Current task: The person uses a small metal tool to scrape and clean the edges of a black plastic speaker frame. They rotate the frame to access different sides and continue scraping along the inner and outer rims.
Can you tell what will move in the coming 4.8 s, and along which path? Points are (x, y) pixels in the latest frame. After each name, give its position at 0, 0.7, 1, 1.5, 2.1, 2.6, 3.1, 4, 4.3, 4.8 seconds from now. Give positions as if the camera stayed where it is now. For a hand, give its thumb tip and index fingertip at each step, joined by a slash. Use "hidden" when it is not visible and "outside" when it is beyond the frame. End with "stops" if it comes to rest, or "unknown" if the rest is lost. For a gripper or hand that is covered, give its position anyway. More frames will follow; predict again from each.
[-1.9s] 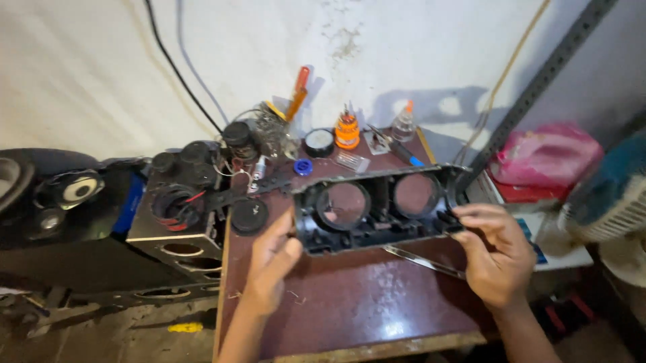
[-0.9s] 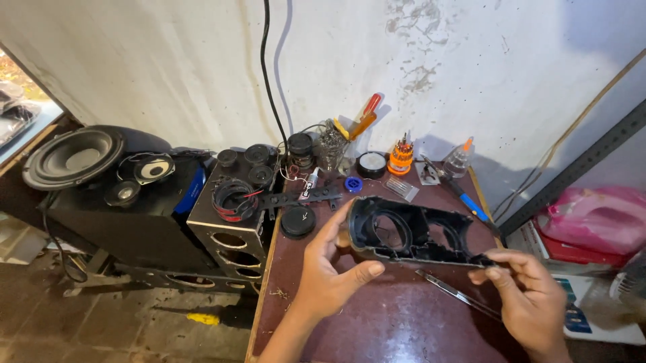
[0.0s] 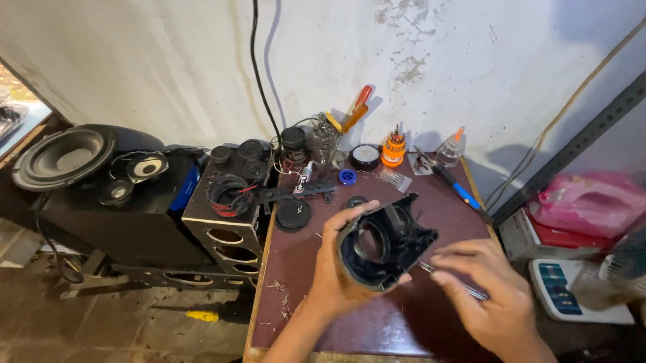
black plastic speaker frame: (386, 242) (386, 256) (386, 257) (392, 247) (395, 252) (393, 250) (388, 247) stops
left hand: (404, 281)/(360, 211) (402, 285)/(380, 223) (401, 288)/(381, 224) (401, 290)/(362, 218) (397, 286)/(371, 225) (396, 290)/(368, 221) stops
right hand: (436, 274)/(435, 261) (401, 302)/(395, 294) (405, 299)/(401, 294) (420, 284)/(414, 272) (412, 291)/(402, 287) (397, 297)/(398, 282) (399, 295)/(396, 288) (406, 289)/(401, 278) (406, 292)/(401, 278) (403, 295)/(403, 286)

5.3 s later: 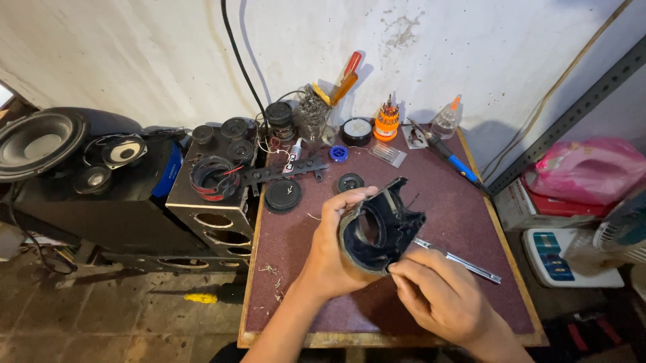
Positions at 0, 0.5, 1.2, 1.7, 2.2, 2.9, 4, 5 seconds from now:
black plastic speaker frame: (380, 227) (380, 228) (380, 227) (381, 228) (381, 229) (383, 225) (392, 215) (408, 215)
left hand: (396, 266)/(361, 197) (396, 265)/(361, 197) (397, 265)/(360, 197) (399, 266)/(362, 199) (397, 265)/(360, 199) (390, 281)/(345, 198) (352, 219)/(355, 199) (390, 249)/(369, 217)
right hand: (399, 276)/(396, 267) (408, 271)/(398, 264) (395, 276)/(394, 265) (398, 276)/(398, 270) (413, 272)/(406, 269) (451, 215)/(435, 197) (461, 216)/(473, 184) (408, 237)/(401, 245)

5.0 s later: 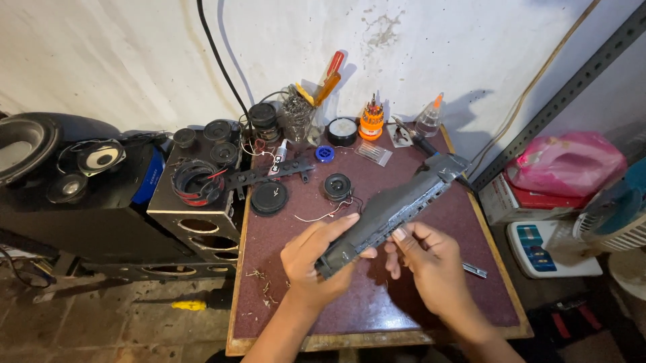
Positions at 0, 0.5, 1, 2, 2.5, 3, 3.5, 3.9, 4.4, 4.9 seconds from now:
black plastic speaker frame: (394, 214) (397, 218) (385, 210) (373, 203) (357, 201) (359, 204) (356, 204) (352, 203) (355, 209) (355, 209)
slim metal utility knife: (449, 260) (449, 260) (449, 260) (449, 260) (449, 260) (426, 257) (423, 254) (396, 264) (375, 284) (373, 287)
left hand: (376, 249)/(354, 218) (373, 245)/(358, 224) (371, 241)/(347, 214) (359, 233)/(337, 210) (343, 214)/(329, 198) (348, 209)/(333, 202) (335, 209)/(327, 199) (332, 209)/(324, 200) (339, 206)/(333, 203) (338, 206)/(331, 205)
right hand: (395, 236)/(388, 244) (399, 235)/(395, 249) (400, 232)/(392, 241) (362, 256)/(356, 264) (396, 239)/(395, 229) (413, 250)/(412, 237) (411, 248)/(408, 239) (382, 251)/(382, 246) (370, 256)/(370, 262) (368, 251)/(365, 260)

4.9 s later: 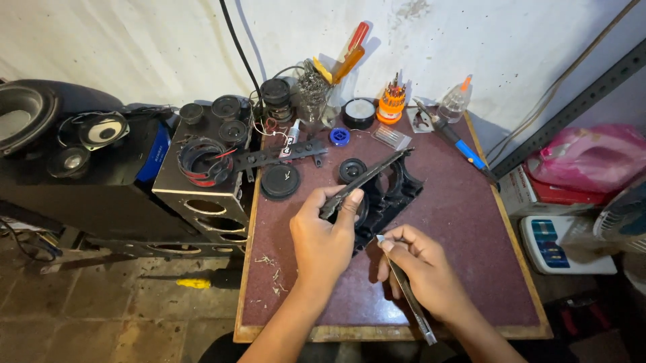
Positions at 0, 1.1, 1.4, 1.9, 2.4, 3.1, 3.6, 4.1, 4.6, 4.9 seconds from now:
slim metal utility knife: (406, 289) (412, 285) (411, 286) (413, 283) (416, 283) (414, 282) (414, 282) (413, 282) (414, 284) (422, 267)
right hand: (385, 242)/(381, 251) (380, 242)/(378, 256) (376, 246)/(377, 262) (375, 248)/(377, 263) (379, 244)/(378, 258) (379, 243)/(377, 256) (375, 249)/(376, 263) (376, 250)/(375, 261) (374, 253)/(376, 264) (406, 247)/(401, 239)

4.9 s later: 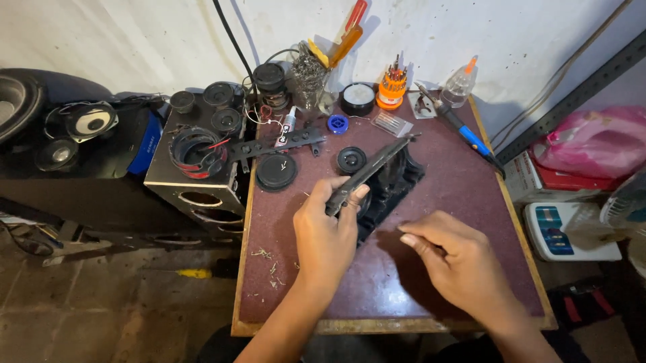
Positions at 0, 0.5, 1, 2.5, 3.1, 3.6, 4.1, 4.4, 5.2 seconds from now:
slim metal utility knife: (419, 273) (435, 248) (438, 244) stops
left hand: (361, 190)/(350, 183) (364, 204)/(356, 197) (360, 209)/(355, 196) (360, 205)/(357, 200) stops
right hand: (406, 240)/(401, 231) (390, 243)/(393, 241) (394, 234)/(397, 236) (393, 233)/(402, 238) (393, 234)/(400, 241) (394, 235)/(399, 236) (392, 237)/(398, 239) stops

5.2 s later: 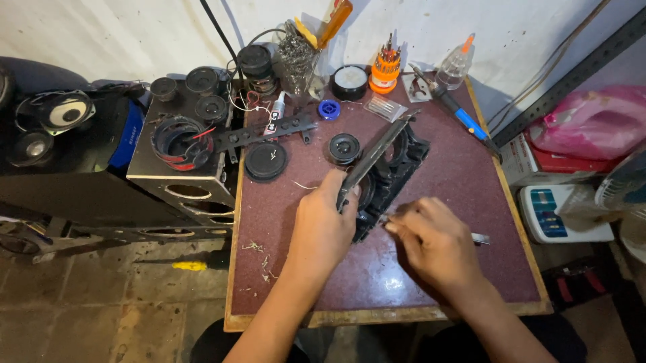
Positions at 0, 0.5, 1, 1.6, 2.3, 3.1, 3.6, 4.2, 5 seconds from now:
right hand: (390, 223)/(396, 230) (386, 226)/(387, 232) (392, 219)/(394, 227) (386, 226)/(385, 219) (387, 218)/(388, 216) (376, 227)/(380, 226) (384, 225)/(387, 223) (383, 227)/(387, 224) (389, 221)/(392, 218)

